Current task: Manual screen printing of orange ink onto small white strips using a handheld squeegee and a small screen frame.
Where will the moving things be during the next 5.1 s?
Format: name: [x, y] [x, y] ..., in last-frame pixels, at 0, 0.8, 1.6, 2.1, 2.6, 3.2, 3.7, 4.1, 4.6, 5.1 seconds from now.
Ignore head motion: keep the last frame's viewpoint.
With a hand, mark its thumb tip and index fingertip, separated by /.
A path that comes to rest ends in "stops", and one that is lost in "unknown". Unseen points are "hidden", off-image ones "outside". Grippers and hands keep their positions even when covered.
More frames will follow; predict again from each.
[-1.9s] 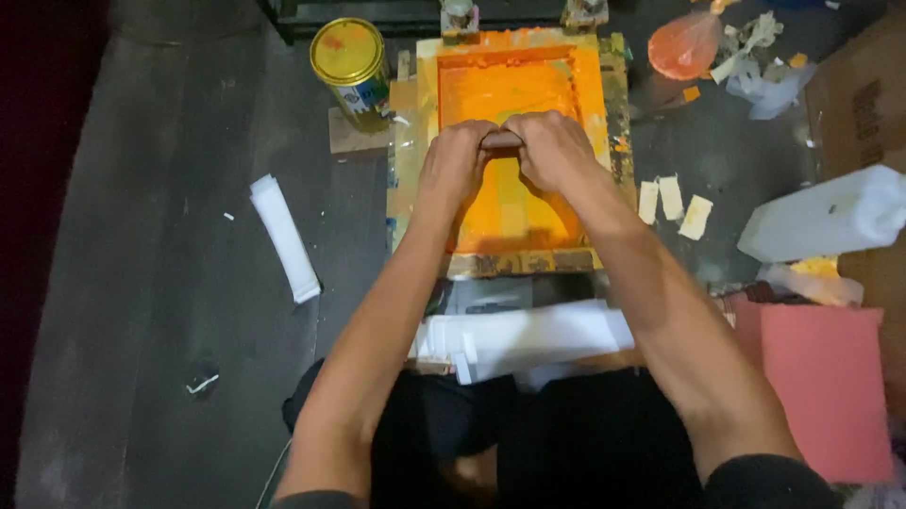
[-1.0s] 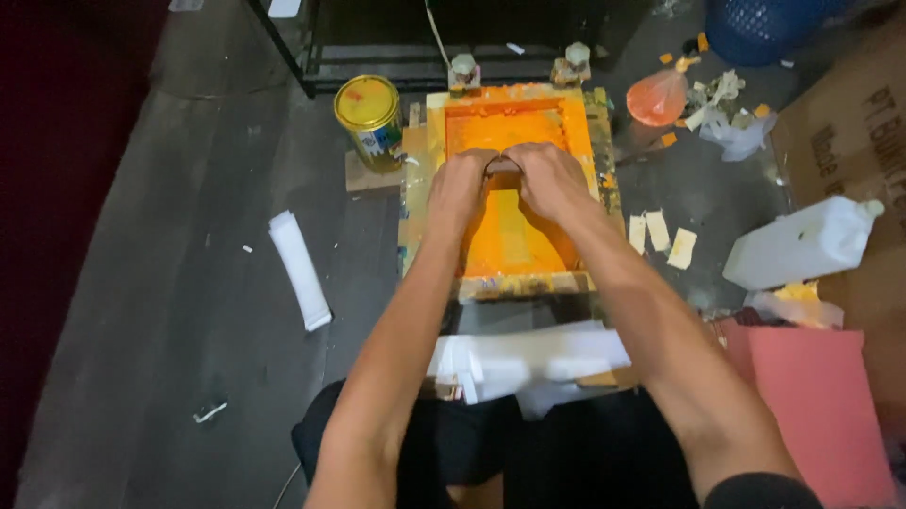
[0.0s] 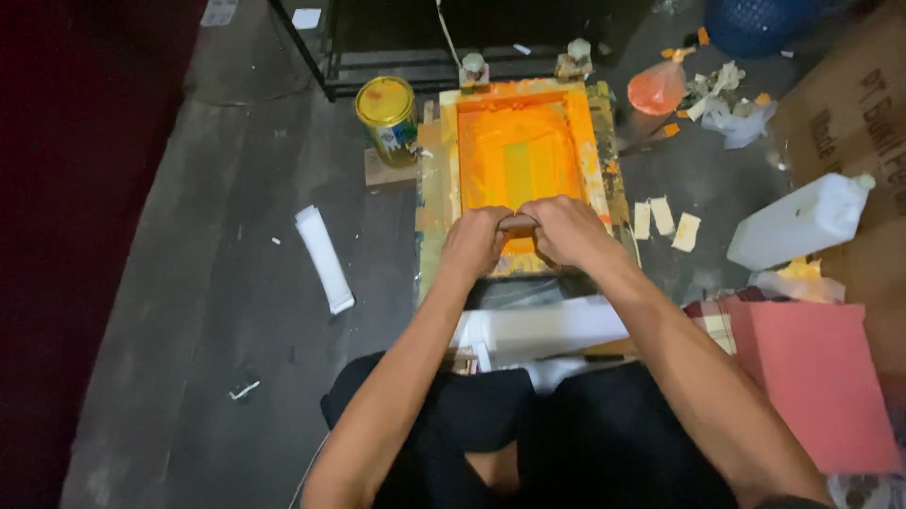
wooden squeegee: [518, 223] [503, 199] [501, 157] [507, 207] [507, 195] [502, 180] [508, 240] [509, 180] [505, 174] [511, 243]
left hand: [496, 231]/[504, 236] [486, 205]/[503, 196] [483, 160]/[498, 157] [490, 215]/[507, 209] [488, 205]/[497, 204] [487, 185]/[500, 179] [487, 249]/[489, 253] [489, 187]/[492, 189] [488, 179]/[504, 172] [492, 250]/[506, 246]
right hand: [545, 229]/[541, 235] [526, 203]/[520, 205] [526, 164]/[510, 161] [530, 213]/[526, 214] [532, 204]/[524, 206] [527, 184]/[522, 186] [533, 243]/[534, 249] [531, 185]/[527, 187] [529, 177]/[524, 181] [532, 245]/[530, 251]

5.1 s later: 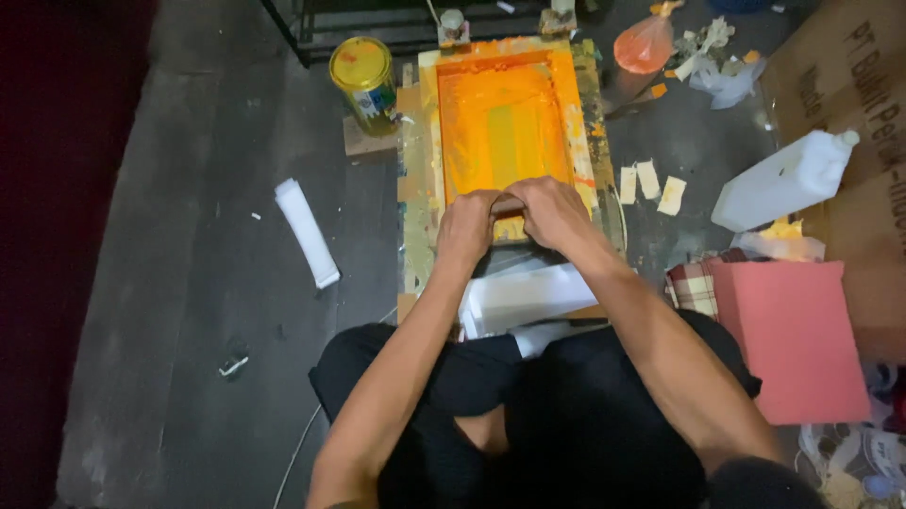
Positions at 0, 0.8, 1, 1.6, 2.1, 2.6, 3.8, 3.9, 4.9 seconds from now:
wooden squeegee: [507, 205] [498, 141] [509, 185] [497, 130] [499, 134] [523, 184] [574, 174] [575, 173] [602, 74]
orange-inked wooden screen frame: [504, 137] [504, 137] [504, 137] [504, 137] [504, 137] [504, 137] [505, 134] [506, 133] [509, 115]
left hand: [487, 213]/[501, 208] [482, 155]/[499, 149] [490, 196]/[506, 181] [480, 146]/[489, 147] [479, 148]/[487, 157] [506, 199]/[491, 159] [474, 196]/[454, 170] [473, 196]/[454, 169] [435, 149]/[417, 136]
right hand: [529, 206]/[527, 212] [526, 151]/[523, 154] [537, 188]/[533, 190] [524, 144]/[516, 146] [526, 152]/[522, 152] [536, 192]/[539, 185] [590, 167]/[601, 157] [592, 167]/[602, 159] [576, 200]/[617, 141]

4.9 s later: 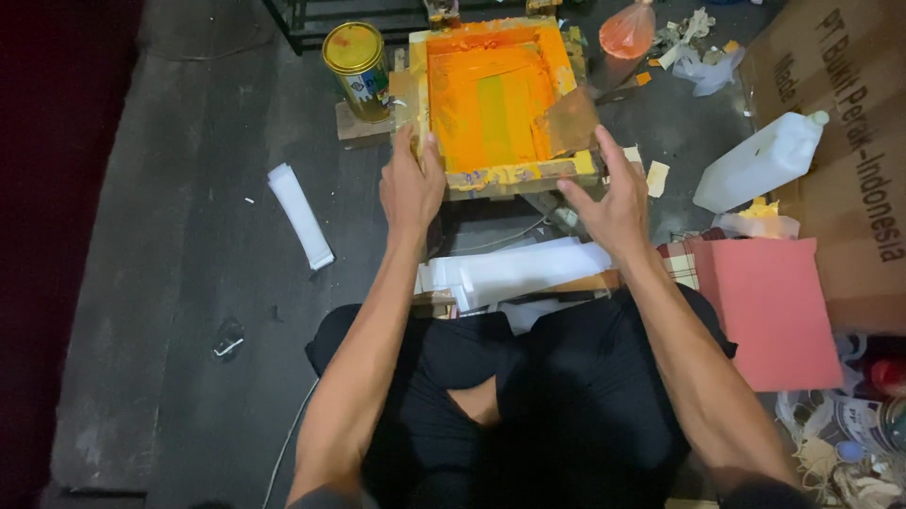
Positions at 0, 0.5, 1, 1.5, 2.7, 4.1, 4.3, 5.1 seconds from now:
orange-inked wooden screen frame: [498, 106] [497, 76] [497, 69] [495, 71] [498, 123] [492, 116] stops
white strip: hidden [497, 166] [497, 166] [493, 162] [447, 154] [289, 208] [292, 208] [303, 202]
left hand: [428, 136]/[412, 126] [401, 149]/[390, 119] [478, 213]/[481, 201] [485, 206]/[488, 199] [411, 157]/[407, 154] [303, 245]/[286, 230] [306, 227]/[290, 215] [312, 223]/[294, 213]
right hand: [562, 185]/[599, 128] [569, 122]/[620, 74] [575, 98]/[623, 62] [573, 103]/[622, 77] [562, 199]/[568, 191] [346, 228]/[344, 226] [342, 231]/[338, 226] [337, 225]/[341, 228]

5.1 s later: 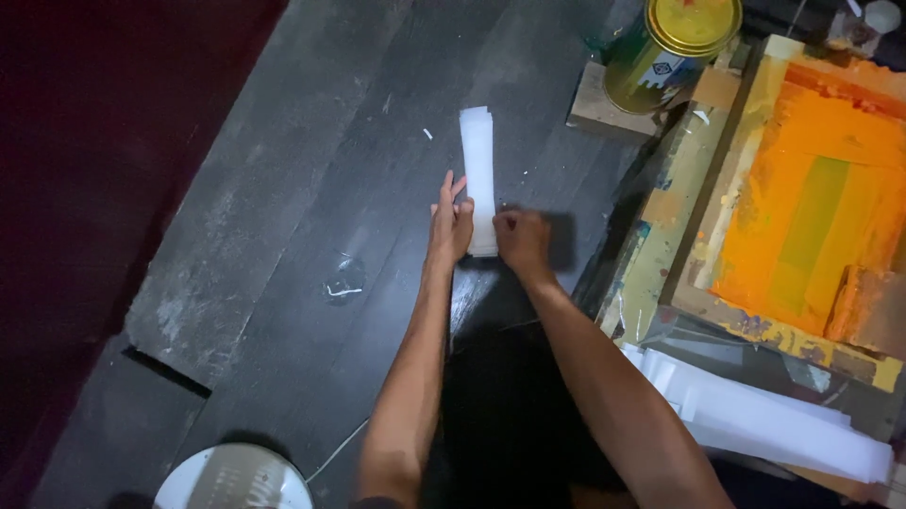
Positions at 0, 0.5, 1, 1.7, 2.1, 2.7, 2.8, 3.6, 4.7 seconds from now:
orange-inked wooden screen frame: [814, 209] [814, 209] [814, 209] [814, 209] [814, 209] [836, 230] [834, 228] [860, 273] outside
white strip: [478, 181] [476, 183] [476, 180] [485, 205] stops
stack of white strips: [759, 418] [759, 418] [759, 418] [759, 418] [759, 418] [759, 418] [759, 418] [759, 418] [708, 419]
left hand: [468, 201]/[448, 174] [491, 275]/[468, 217] [480, 259]/[472, 218] [653, 334]/[655, 285] [689, 327]/[667, 273] [664, 310]/[651, 267] [660, 307]/[650, 266] [663, 313]/[654, 274] [621, 412]/[664, 353]
right hand: [497, 219]/[496, 222] [490, 228]/[490, 223] [494, 228]/[492, 223] [707, 343]/[703, 315] [860, 393]/[874, 380] [863, 385]/[876, 379] [857, 373]/[872, 363] [853, 373]/[860, 351] [733, 446]/[736, 408]

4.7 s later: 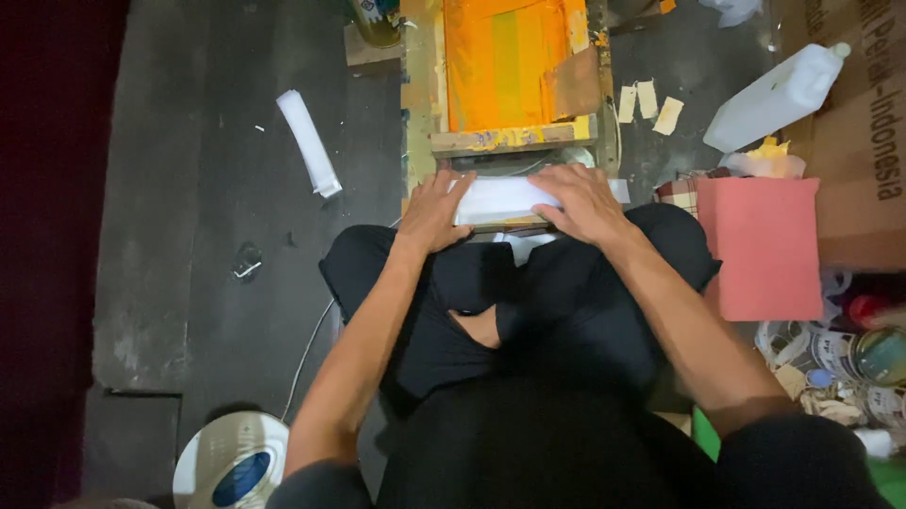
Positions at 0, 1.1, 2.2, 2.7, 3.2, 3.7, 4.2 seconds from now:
white strip: hidden hidden [520, 144] [515, 189] [509, 154] [528, 124] [554, 108]
left hand: [469, 232]/[473, 175] [485, 204]/[491, 173] [487, 217]/[488, 167] [486, 217]/[491, 168] [472, 143]/[471, 122] [487, 160]/[495, 154] [506, 190]/[510, 185]
right hand: [537, 209]/[529, 184] [542, 216]/[524, 184] [557, 162]/[564, 162] [548, 202]/[554, 196] [539, 148]/[546, 146] [536, 145]/[529, 131] [537, 115]/[539, 104]

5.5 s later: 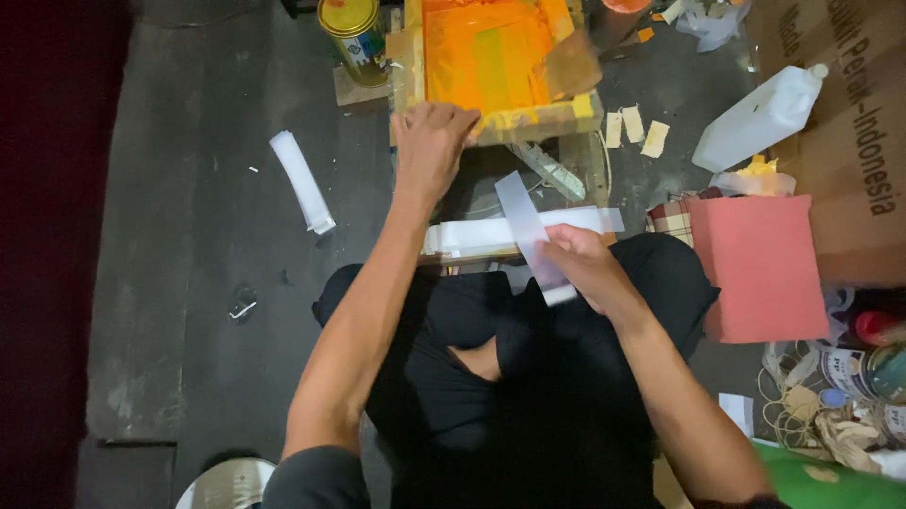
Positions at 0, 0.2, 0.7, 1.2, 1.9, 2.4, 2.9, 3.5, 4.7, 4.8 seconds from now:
orange-inked wooden screen frame: [493, 59] [501, 43] [481, 7] outside outside outside outside outside [496, 96] [496, 95]
white strip: [532, 238] [515, 186] [503, 145] [522, 142] [496, 127] [496, 120] [496, 124] [497, 126] hidden hidden
left hand: [474, 133]/[480, 114] [470, 105]/[473, 89] [463, 66]/[464, 49] [470, 62]/[478, 40] [468, 48]/[474, 28] [462, 42]/[465, 23] [464, 50]/[465, 30] [466, 56]/[465, 35] [477, 184]/[479, 170] [478, 188]/[479, 175]
right hand: [537, 242]/[531, 240] [522, 197]/[517, 191] [530, 183]/[537, 174] [528, 201]/[522, 194] [508, 203]/[498, 180] [506, 204]/[500, 175] [504, 204]/[500, 175] [505, 206]/[502, 178] [553, 219]/[533, 200] [557, 215]/[535, 196]

